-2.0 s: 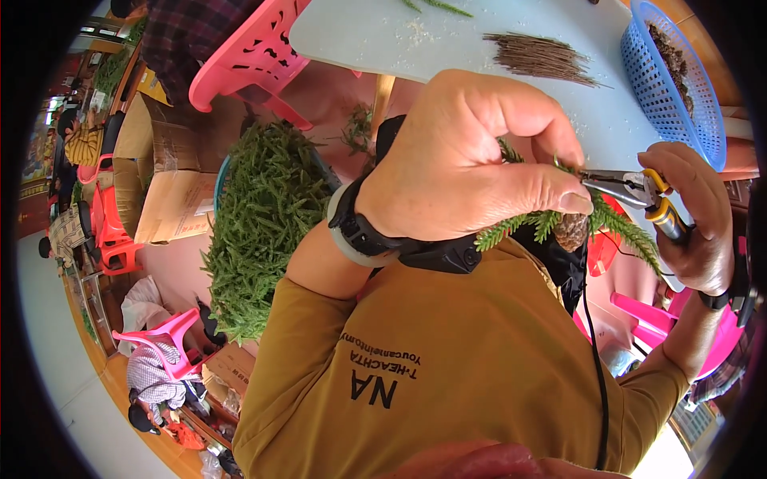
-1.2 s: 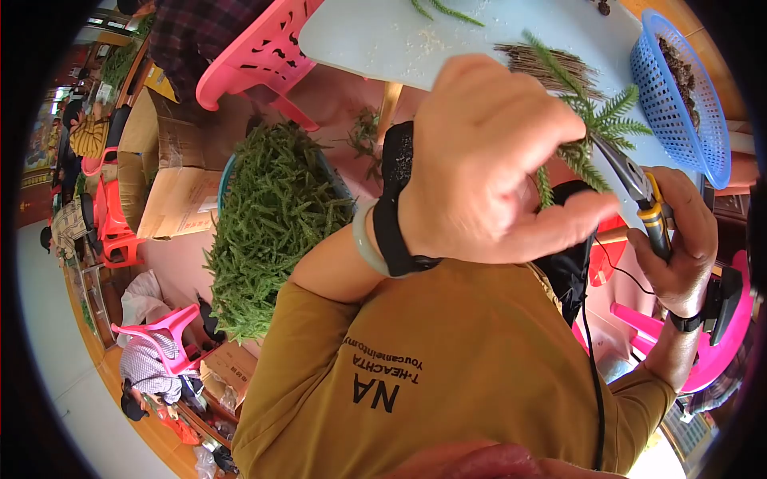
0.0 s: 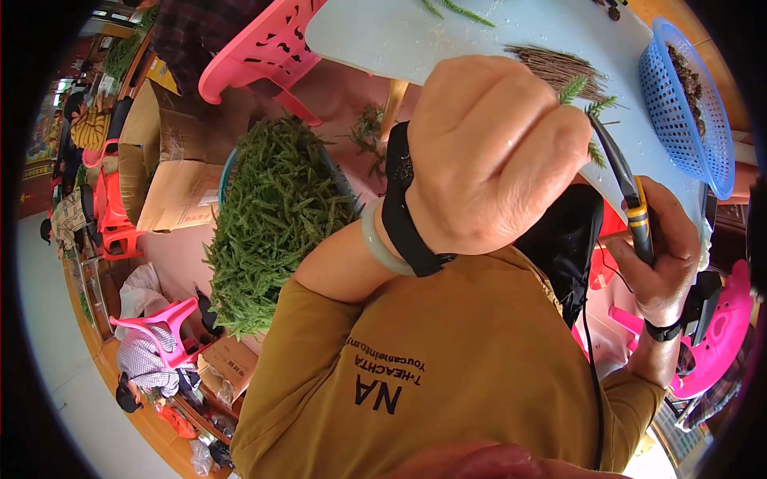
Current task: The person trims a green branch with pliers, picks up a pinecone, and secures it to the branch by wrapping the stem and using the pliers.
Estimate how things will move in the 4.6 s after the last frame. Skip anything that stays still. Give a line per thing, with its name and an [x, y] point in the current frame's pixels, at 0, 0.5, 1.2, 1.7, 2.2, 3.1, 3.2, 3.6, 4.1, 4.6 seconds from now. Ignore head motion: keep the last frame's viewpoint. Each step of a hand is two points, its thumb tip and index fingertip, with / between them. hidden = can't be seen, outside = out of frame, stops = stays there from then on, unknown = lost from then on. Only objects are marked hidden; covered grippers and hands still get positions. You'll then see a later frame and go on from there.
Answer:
yellow and black needle-nose pliers: [633, 199] [638, 215] [640, 215] [625, 213] [630, 219] [625, 221] [620, 217] [619, 215] [647, 228] [645, 237]
green branch with pinecone: [581, 110] [574, 176] [569, 140] [567, 124] [562, 180] [555, 160] [554, 162] [545, 153] [542, 153] [534, 243]
left hand: [558, 146]/[559, 131] [573, 156]/[556, 131] [600, 176]/[578, 129] [567, 159]/[575, 152] [593, 101]/[595, 125] [574, 163]/[560, 135] [575, 180]/[560, 147] [564, 162]/[553, 144] [565, 170]/[554, 151] [558, 233]/[566, 205]
right hand: [614, 246]/[631, 183] [622, 259]/[635, 192] [616, 260]/[640, 192] [601, 279]/[619, 202] [609, 261]/[630, 200] [600, 252]/[625, 198] [599, 250]/[623, 196] [599, 253]/[620, 195] [622, 280]/[651, 204] [629, 279]/[649, 200]

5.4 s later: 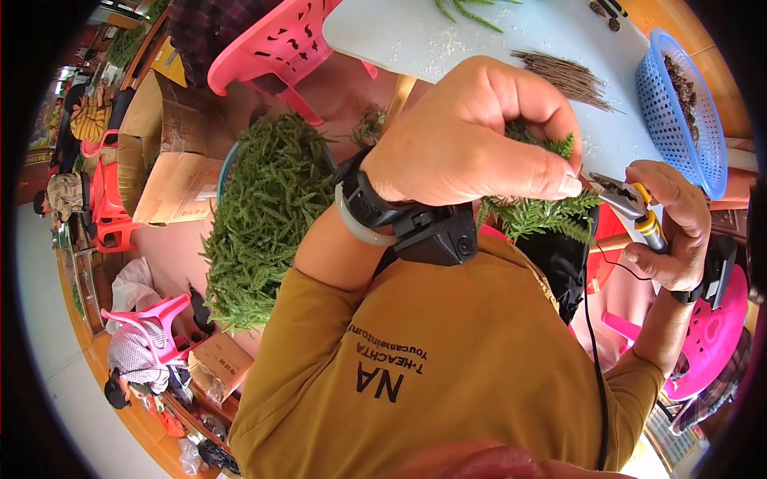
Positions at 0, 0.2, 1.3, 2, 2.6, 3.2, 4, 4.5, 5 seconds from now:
yellow and black needle-nose pliers: [638, 207] [634, 203] [628, 193] [631, 207] [625, 190] [640, 198] [639, 187] [631, 190] [648, 194]
green branch with pinecone: [539, 206] [538, 209] [544, 144] [547, 158] [541, 73] [567, 198] [564, 190] [543, 193] [551, 189]
left hand: [566, 195]/[563, 176] [564, 194]/[561, 175] [566, 165]/[553, 148] [562, 180]/[558, 159] [560, 130]/[548, 135] [578, 99]/[577, 120] [579, 127]/[612, 130] [575, 127]/[617, 165] [569, 120]/[584, 156]
right hand: [635, 253]/[633, 175] [634, 249]/[632, 169] [622, 233]/[626, 170] [629, 237]/[636, 176] [607, 240]/[627, 177] [614, 245]/[633, 177] [616, 225]/[637, 162] [614, 225]/[631, 164] [626, 227]/[655, 161]

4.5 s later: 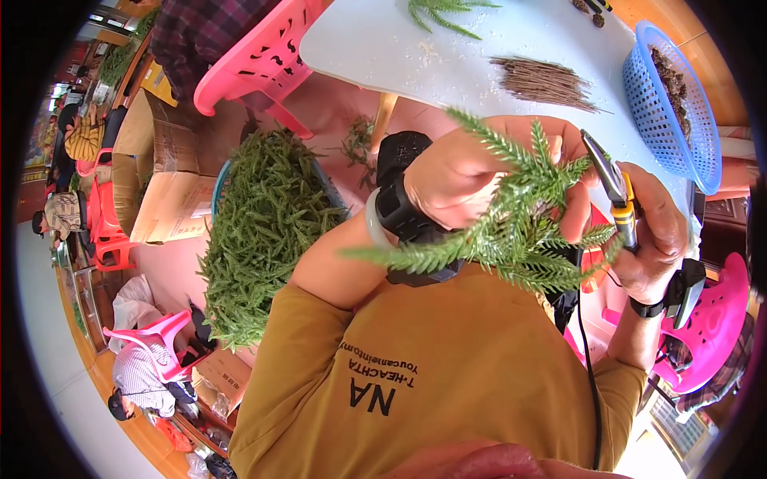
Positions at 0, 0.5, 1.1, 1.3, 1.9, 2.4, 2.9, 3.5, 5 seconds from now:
yellow and black needle-nose pliers: [620, 198] [638, 201] [628, 206] [626, 201] [626, 197] [625, 193] [621, 188] [610, 203] [609, 203]
green branch with pinecone: [521, 213] [527, 211] [539, 216] [536, 215] [534, 221] [534, 213] [541, 199] [569, 128] [557, 99]
left hand: [552, 143]/[601, 177] [544, 138]/[564, 172] [548, 163]/[562, 166] [544, 161]/[561, 158] [543, 166]/[567, 154] [542, 158]/[559, 147] [550, 151]/[551, 130] [553, 164]/[552, 149] [534, 131]/[544, 127]
right hand: [603, 234]/[619, 171] [615, 236]/[645, 167] [614, 248]/[631, 172] [616, 245]/[631, 170] [617, 232]/[628, 158] [617, 224]/[627, 156] [611, 222]/[622, 162] [586, 250]/[608, 187] [584, 254]/[605, 185]

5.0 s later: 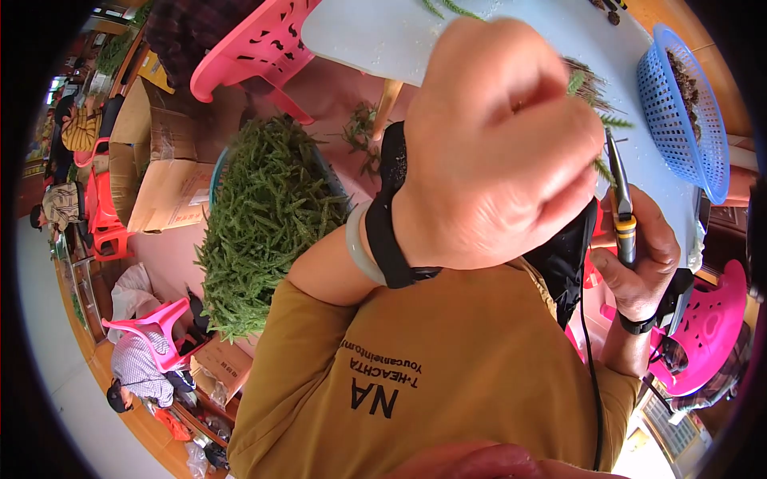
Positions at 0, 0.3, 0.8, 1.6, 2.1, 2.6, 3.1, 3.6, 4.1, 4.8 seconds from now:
yellow and black needle-nose pliers: [623, 208] [632, 217] [639, 216] [641, 212] [641, 211] [645, 217] [657, 214] [647, 210] [633, 200] [631, 219]
green branch with pinecone: [587, 102] [555, 150] [552, 163] [548, 186] [548, 175] [548, 184] [541, 239] [537, 232] [572, 145] [525, 215]
left hand: [558, 133]/[574, 131] [583, 171]/[577, 140] [580, 179]/[587, 158] [586, 181]/[586, 160] [584, 188]/[586, 172] [574, 188]/[583, 162] [576, 206]/[584, 183] [577, 196]/[579, 169] [560, 142]/[569, 129] [614, 143]/[608, 119]
right hand: [594, 258]/[620, 190] [603, 266]/[630, 194] [614, 256]/[646, 182] [621, 257]/[649, 178] [626, 251]/[654, 174] [625, 271]/[648, 185] [641, 263]/[666, 176] [637, 251]/[656, 177] [619, 241]/[641, 177] [607, 265]/[628, 192]

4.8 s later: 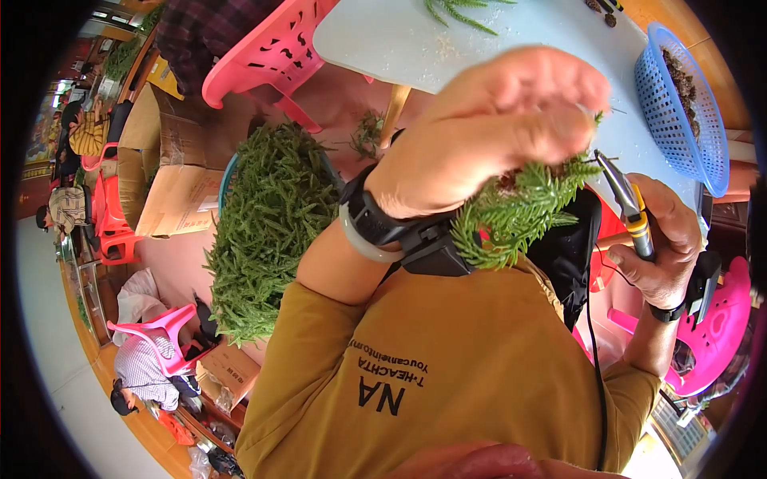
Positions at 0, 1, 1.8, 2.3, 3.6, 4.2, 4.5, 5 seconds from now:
yellow and black needle-nose pliers: [632, 210] [626, 196] [616, 198] [617, 193] stops
green branch with pinecone: [527, 201] [595, 145] [546, 133] [559, 136] [537, 131] [536, 196] [538, 204] [534, 146]
left hand: [604, 128]/[599, 110] [578, 154]/[570, 132] [574, 178]/[567, 134] [553, 126]/[534, 121] [561, 128]/[569, 115] [569, 141]/[571, 131] [571, 156]/[573, 146] [561, 146]/[566, 132]
right hand: [610, 256]/[627, 184] [602, 249]/[624, 186] [603, 237]/[622, 177] [601, 243]/[621, 180] [598, 248]/[622, 174] [605, 237]/[631, 162] [609, 228]/[635, 157] [604, 240]/[624, 173]

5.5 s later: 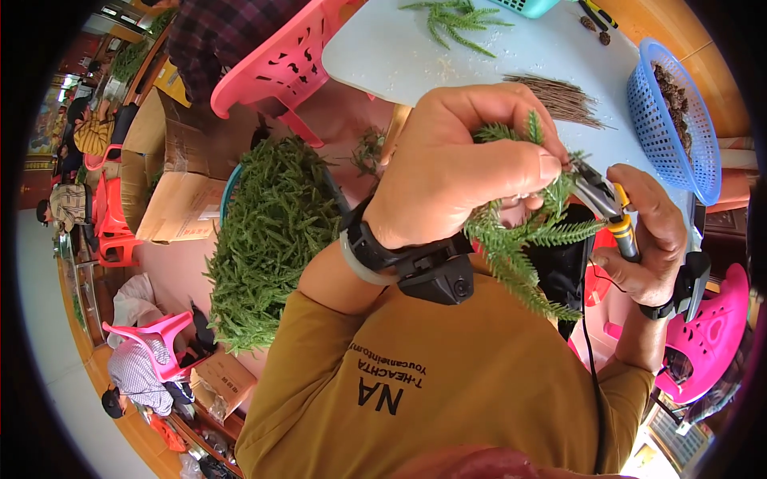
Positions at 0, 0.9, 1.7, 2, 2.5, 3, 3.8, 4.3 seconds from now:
yellow and black needle-nose pliers: [611, 208] [613, 212] [628, 204] [618, 201] [621, 207] [618, 209] [595, 204] [636, 176]
green branch with pinecone: [525, 216] [525, 215] [514, 223] [523, 218] [519, 160] [516, 149] [507, 68] [501, 131]
left hand: [554, 163]/[552, 166] [548, 165]/[547, 166] [537, 171]/[545, 181] [551, 175]/[554, 168] [546, 158]/[558, 150] [543, 150]/[549, 144] [534, 130]/[534, 128] [517, 125]/[523, 114]
right hand: [600, 255]/[614, 179] [597, 265]/[609, 192] [628, 231]/[636, 161] [615, 237]/[625, 164] [607, 241]/[631, 173] [601, 244]/[628, 174] [580, 278]/[582, 200] [634, 196]/[668, 155]

